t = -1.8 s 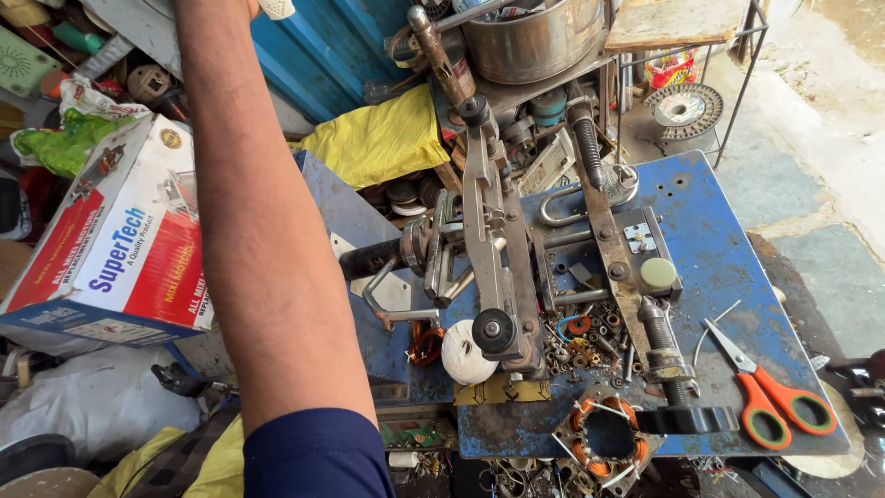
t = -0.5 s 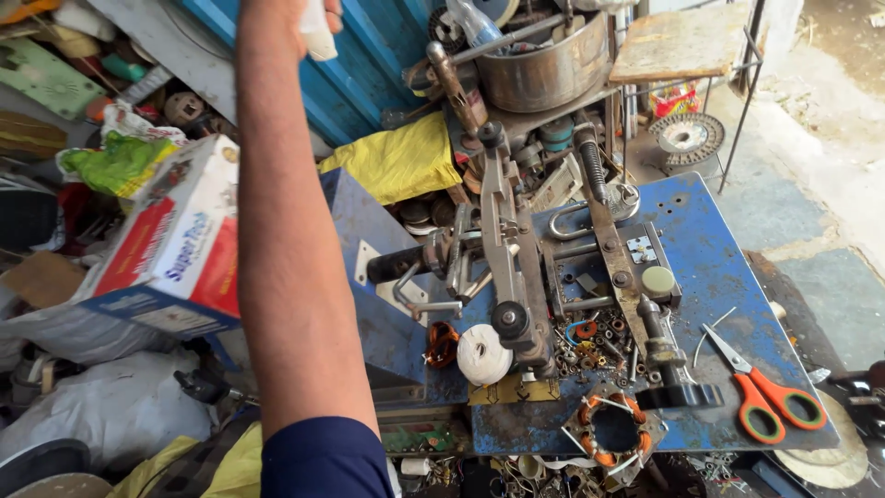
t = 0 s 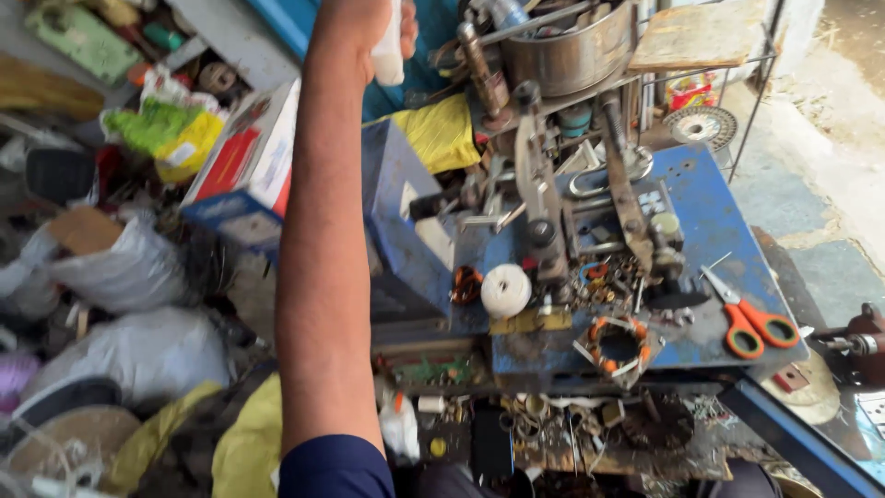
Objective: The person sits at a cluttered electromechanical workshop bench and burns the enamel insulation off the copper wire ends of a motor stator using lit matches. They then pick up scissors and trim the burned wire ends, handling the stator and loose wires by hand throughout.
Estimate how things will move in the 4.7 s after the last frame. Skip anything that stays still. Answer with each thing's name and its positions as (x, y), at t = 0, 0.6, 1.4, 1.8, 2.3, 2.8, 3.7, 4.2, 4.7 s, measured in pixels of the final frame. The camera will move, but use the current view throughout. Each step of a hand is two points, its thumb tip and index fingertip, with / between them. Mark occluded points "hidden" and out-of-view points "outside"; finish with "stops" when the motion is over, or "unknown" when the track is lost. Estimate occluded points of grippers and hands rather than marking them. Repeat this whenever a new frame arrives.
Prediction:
long white strip: (389, 41) outside (268, 435) (299, 451) (322, 414) stops
orange and white matchbox: hidden hidden hidden hidden hidden hidden (666, 464) (680, 468) (677, 479)
left hand: outside/(401, 3) (12, 485)/outside outside outside (493, 382)/(493, 373) (597, 454)/(605, 428) outside/(652, 485) outside outside

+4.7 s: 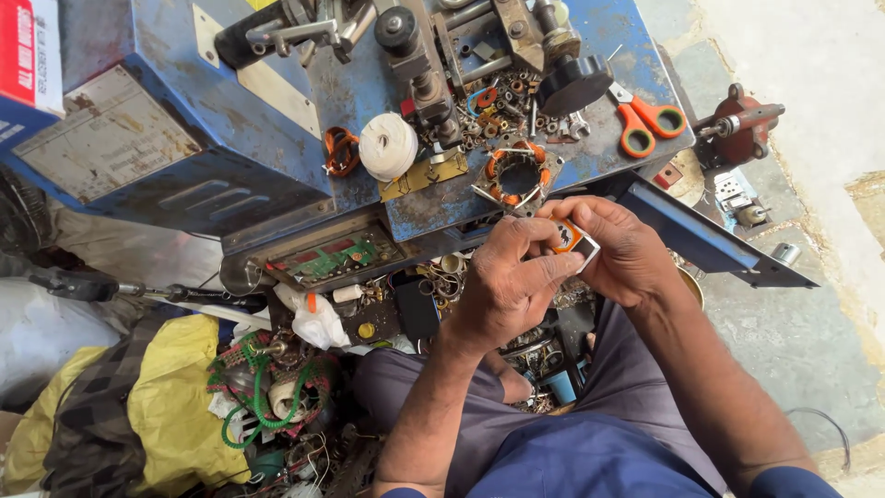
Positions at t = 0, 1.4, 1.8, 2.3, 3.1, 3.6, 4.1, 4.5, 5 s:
orange and white matchbox: (571, 241) (557, 244) (554, 232) (570, 219) (637, 132) hidden hidden hidden hidden
wooden matchstick: hidden hidden hidden (468, 222) (442, 172) (460, 144) (469, 145) stops
left hand: (570, 274)/(580, 260) (467, 233)/(470, 224) (502, 274)/(500, 264) (457, 229)/(451, 220) (424, 178)/(431, 170) (446, 151)/(445, 141) (459, 157)/(446, 140) (464, 160)/(433, 139) (461, 156)/(426, 135)
right hand: (588, 209)/(563, 208) (586, 262)/(569, 232) (577, 249)/(569, 217) (589, 235)/(586, 206) (619, 147)/(640, 127) (573, 95)/(582, 68) (577, 102)/(575, 86) (583, 109)/(585, 90) (617, 90)/(642, 63)

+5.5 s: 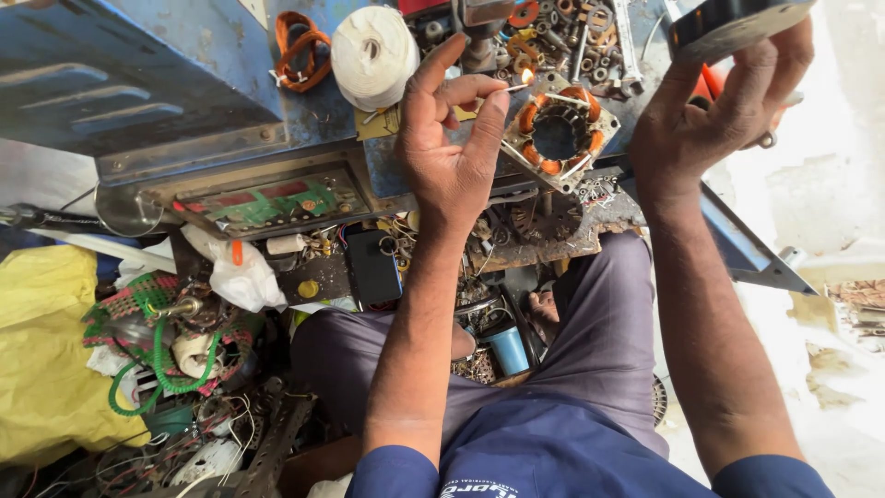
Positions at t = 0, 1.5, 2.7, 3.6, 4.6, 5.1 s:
orange and white matchbox: hidden hidden hidden (760, 7) (724, 15) (707, 19)
wooden matchstick: (514, 89) (519, 87) (475, 167) (506, 121) (457, 124) (451, 138)
left hand: (501, 98)/(459, 53) (500, 97)/(460, 45) (467, 174)/(425, 153) (495, 136)/(437, 107) (447, 137)/(394, 116) (445, 151)/(392, 129)
right hand: (701, 37)/(734, 12) (698, 33)/(717, 18) (685, 32)/(721, 8) (721, 29)/(764, 2) (691, 7)/(717, 8) (689, 15)/(708, 11)

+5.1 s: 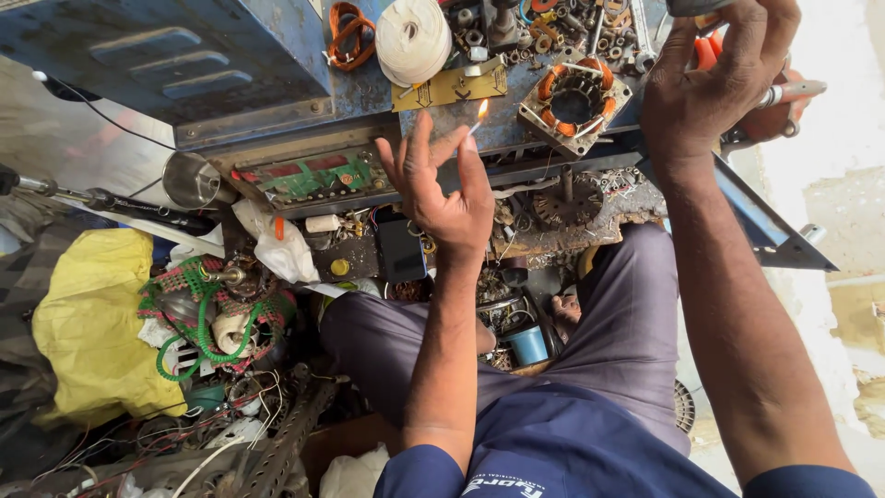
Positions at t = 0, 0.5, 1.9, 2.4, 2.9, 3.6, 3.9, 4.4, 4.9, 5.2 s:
wooden matchstick: (474, 127) (554, 152) (552, 156) (555, 155) (538, 163) (486, 128) (474, 128) (484, 127) (474, 139) (509, 62)
left hand: (469, 140)/(423, 118) (539, 160)/(500, 117) (537, 164)/(498, 124) (539, 167)/(497, 126) (527, 172)/(484, 127) (478, 143)/(426, 111) (468, 140)/(415, 111) (477, 141)/(425, 110) (467, 147)/(411, 118) (491, 68)/(446, 15)

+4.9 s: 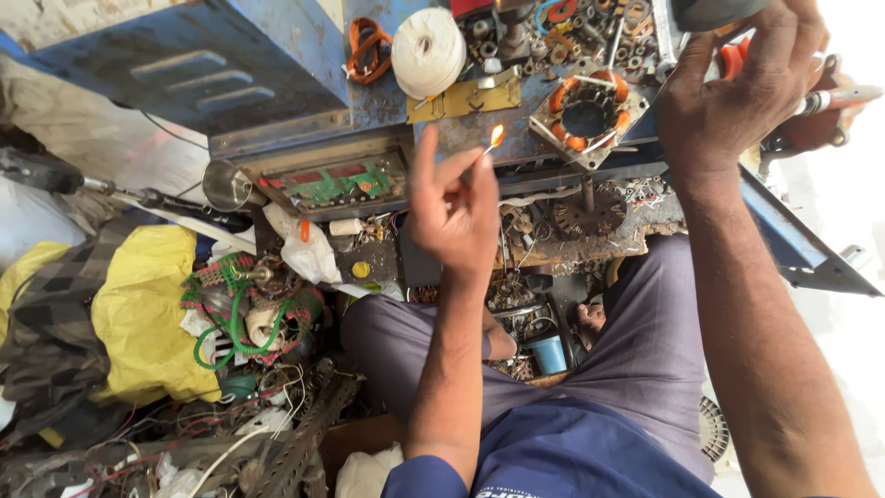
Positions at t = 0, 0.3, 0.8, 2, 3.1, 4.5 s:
orange and white matchbox: hidden hidden (724, 26) hidden (758, 11) (733, 34)
wooden matchstick: (488, 148) (522, 74) (550, 72) (556, 170) (509, 174) (767, 85)
left hand: (482, 155)/(426, 127) (505, 79)/(458, 29) (535, 78)/(467, 17) (543, 180)/(483, 125) (508, 192)/(433, 143) (750, 104)/(780, 83)
right hand: (716, 55)/(740, 18) (725, 54)/outside (725, 42)/outside (708, 49)/(734, 17) (836, 54)/outside (650, 298)/(650, 287)

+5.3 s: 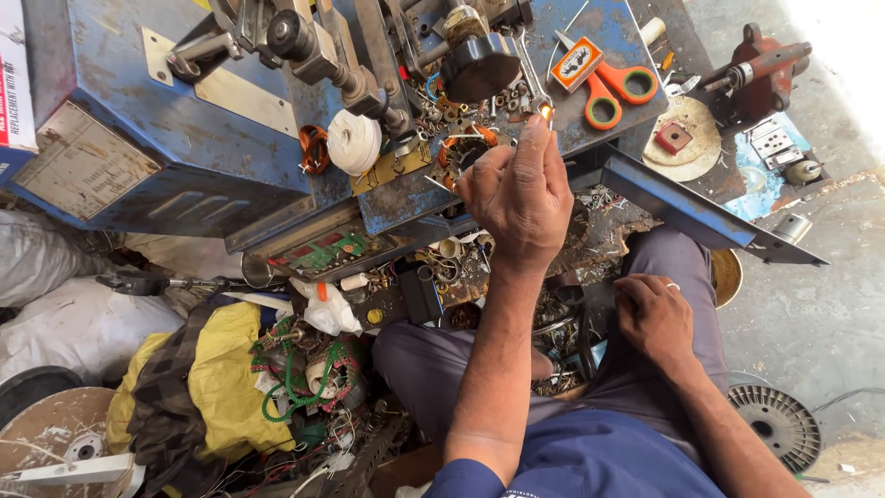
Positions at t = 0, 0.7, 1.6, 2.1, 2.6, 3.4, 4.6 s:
wooden matchstick: (543, 118) (542, 142) (568, 131) (554, 199) (544, 194) hidden hidden
left hand: (558, 130)/(534, 115) (545, 148)/(524, 134) (561, 145)/(567, 142) (553, 215)/(518, 202) (516, 252)/(485, 233) (496, 310)/(484, 295) (505, 311)/(495, 298)
right hand: (621, 295)/(618, 284) (622, 297)/(619, 285) (616, 296)/(613, 285) (572, 216)/(561, 207) (542, 206)/(545, 200) (523, 114)/(528, 107) (529, 94)/(535, 86)

